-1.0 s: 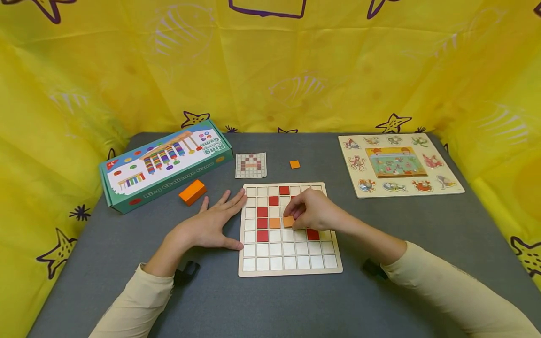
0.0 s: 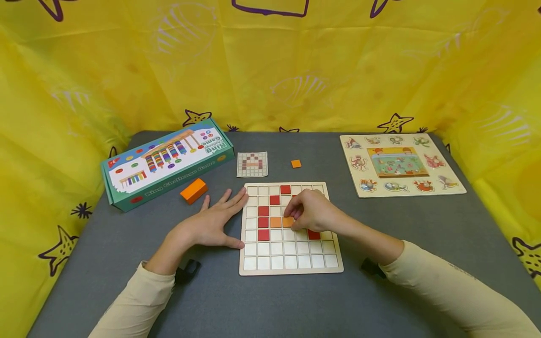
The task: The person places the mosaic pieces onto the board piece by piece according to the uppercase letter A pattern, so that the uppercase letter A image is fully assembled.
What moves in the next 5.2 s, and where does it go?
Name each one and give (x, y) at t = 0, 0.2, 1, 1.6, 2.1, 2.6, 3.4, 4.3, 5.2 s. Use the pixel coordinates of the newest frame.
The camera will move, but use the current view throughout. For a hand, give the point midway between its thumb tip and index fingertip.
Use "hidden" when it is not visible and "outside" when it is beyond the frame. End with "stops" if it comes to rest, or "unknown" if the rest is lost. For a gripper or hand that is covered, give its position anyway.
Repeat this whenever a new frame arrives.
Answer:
right hand: (288, 227) (287, 227) (287, 225) (290, 206) (296, 185) (298, 173) (295, 164) stops

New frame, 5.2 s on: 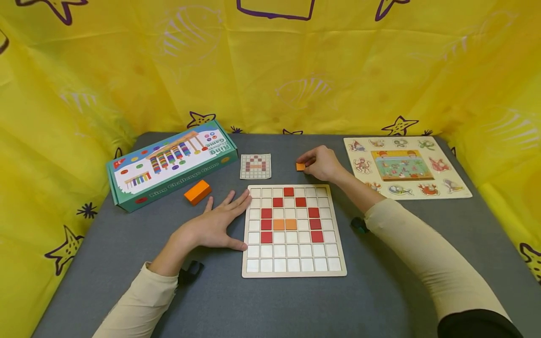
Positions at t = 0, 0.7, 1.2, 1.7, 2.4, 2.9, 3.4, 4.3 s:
orange square mosaic tile: (301, 166) (303, 169) (306, 174) (308, 181) (306, 195) (306, 208) (305, 217) (303, 223)
right hand: (298, 167) (302, 170) (304, 175) (306, 183) (304, 198) (305, 210) (304, 220) (304, 226)

